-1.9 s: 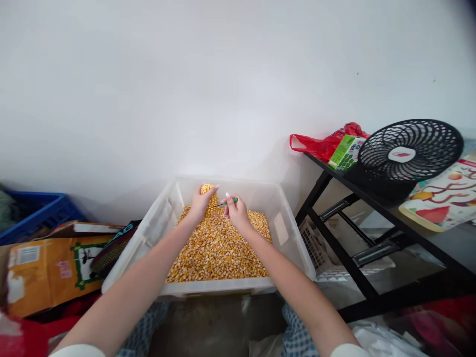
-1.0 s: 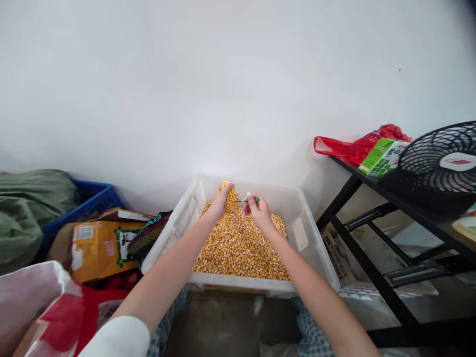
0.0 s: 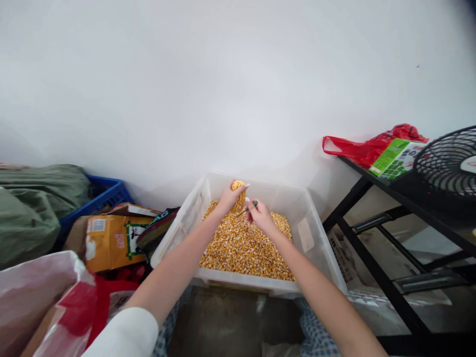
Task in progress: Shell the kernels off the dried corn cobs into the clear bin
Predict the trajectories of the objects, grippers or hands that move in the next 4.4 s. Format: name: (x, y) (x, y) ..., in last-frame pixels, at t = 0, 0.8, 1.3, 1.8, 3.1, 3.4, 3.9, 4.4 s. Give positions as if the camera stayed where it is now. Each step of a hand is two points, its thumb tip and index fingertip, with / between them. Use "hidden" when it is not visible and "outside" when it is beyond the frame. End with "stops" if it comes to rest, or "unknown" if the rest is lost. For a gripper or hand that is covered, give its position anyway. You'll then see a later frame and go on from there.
small green-handled metal tool: (250, 206) (254, 203) (258, 198) (255, 201) (255, 202) (260, 197) (256, 202) (253, 202)
left hand: (248, 187)/(244, 187) (249, 189)/(245, 189) (243, 184)/(242, 186) (245, 188)/(242, 188) (248, 190)/(246, 192) (241, 183)/(241, 186) stops
right hand: (249, 202)/(246, 209) (254, 198)/(251, 204) (262, 194)/(256, 199) (255, 198)/(251, 202) (253, 199)/(249, 204) (263, 195)/(258, 198) (257, 199)/(250, 201) (254, 198)/(248, 203)

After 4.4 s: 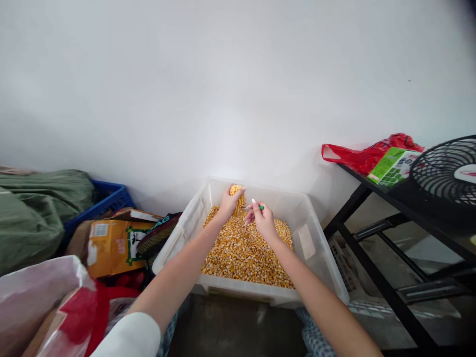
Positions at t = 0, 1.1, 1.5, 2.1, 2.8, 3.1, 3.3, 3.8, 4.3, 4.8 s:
left hand: (245, 190)/(242, 192) (244, 189)/(242, 191) (244, 189)/(242, 190) (245, 191)/(244, 192) (253, 200)/(251, 199) (245, 191)/(244, 193) (245, 190)/(244, 193) (247, 191)/(246, 195) (250, 196)/(247, 198) (250, 197)/(247, 196)

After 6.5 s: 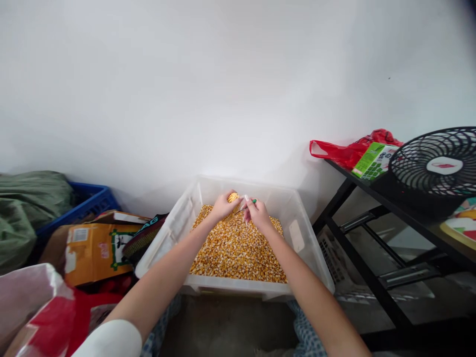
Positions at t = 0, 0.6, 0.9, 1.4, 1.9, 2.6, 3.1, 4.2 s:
left hand: (242, 198)/(239, 199) (234, 189)/(233, 195) (233, 190)/(233, 195) (235, 190)/(235, 196) (245, 202)/(244, 205) (232, 187)/(234, 196) (233, 188)/(235, 196) (237, 191)/(239, 201)

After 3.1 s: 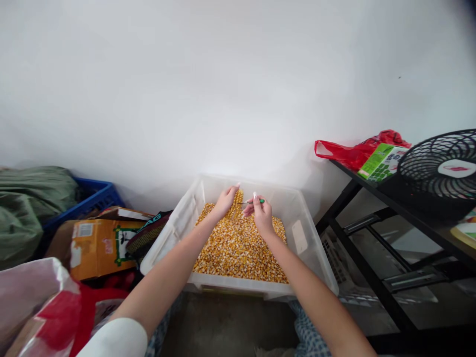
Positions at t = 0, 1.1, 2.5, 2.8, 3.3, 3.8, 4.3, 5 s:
small green-handled metal tool: (254, 201) (252, 202) (253, 205) (252, 203) (249, 204) (244, 209) (247, 214) (241, 211)
left hand: (238, 186)/(239, 195) (241, 190)/(243, 200) (240, 189)/(243, 199) (240, 188)/(240, 197) (238, 187)/(239, 192) (238, 192)/(237, 195) (244, 200)/(241, 199) (229, 187)/(233, 196)
right hand: (257, 196)/(250, 202) (253, 199)/(247, 204) (254, 202)/(246, 207) (254, 200)/(246, 205) (251, 201)/(245, 205) (242, 211)/(241, 217) (243, 215)/(247, 224) (242, 212)/(242, 220)

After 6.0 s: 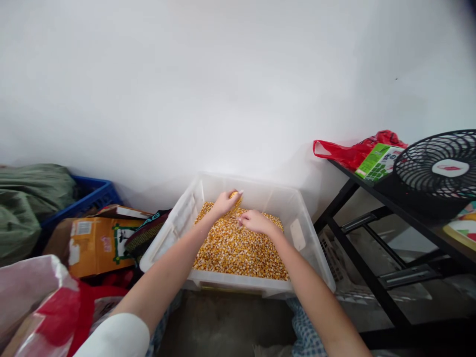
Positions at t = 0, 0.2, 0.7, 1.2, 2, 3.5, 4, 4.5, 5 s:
left hand: (241, 194)/(240, 200) (232, 187)/(232, 196) (237, 191)/(235, 199) (242, 198)/(240, 201) (241, 194)/(239, 201) (240, 194)/(238, 201) (243, 199)/(239, 205) (239, 193)/(238, 201) (244, 201)/(242, 204)
right hand: (240, 220)/(241, 228) (246, 205)/(245, 213) (244, 207)/(244, 216) (243, 210)/(245, 220) (246, 206)/(246, 215) (246, 206)/(247, 216) (244, 209)/(246, 220) (246, 204)/(247, 215) (245, 209)/(248, 220)

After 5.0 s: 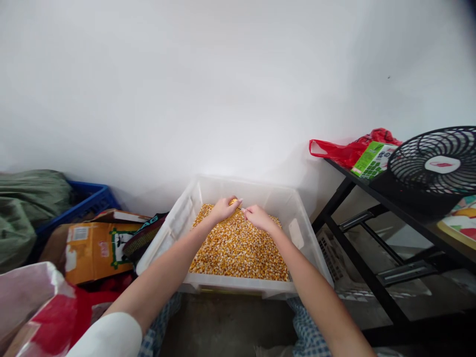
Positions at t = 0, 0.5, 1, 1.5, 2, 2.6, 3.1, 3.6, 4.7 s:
dried yellow corn cob: (233, 207) (237, 210) (233, 207) (232, 207) (233, 206) (240, 214) (240, 210) (232, 204) (237, 213)
small green-handled metal tool: (245, 210) (245, 207) (246, 204) (246, 205) (247, 207) (252, 219) (248, 213) (245, 206) hidden
left hand: (242, 202)/(240, 206) (245, 213)/(242, 211) (239, 196)/(238, 204) (240, 197)/(238, 204) (241, 200)/(240, 204) (247, 219)/(243, 215) (249, 207)/(244, 211) (232, 188)/(236, 199) (244, 213)/(239, 215)
right hand: (243, 211)/(246, 221) (244, 220)/(247, 227) (248, 205)/(249, 215) (247, 205)/(249, 216) (247, 208)/(249, 218) (251, 221)/(255, 228) (243, 243)/(250, 246) (245, 206)/(248, 217) (243, 220)/(248, 228)

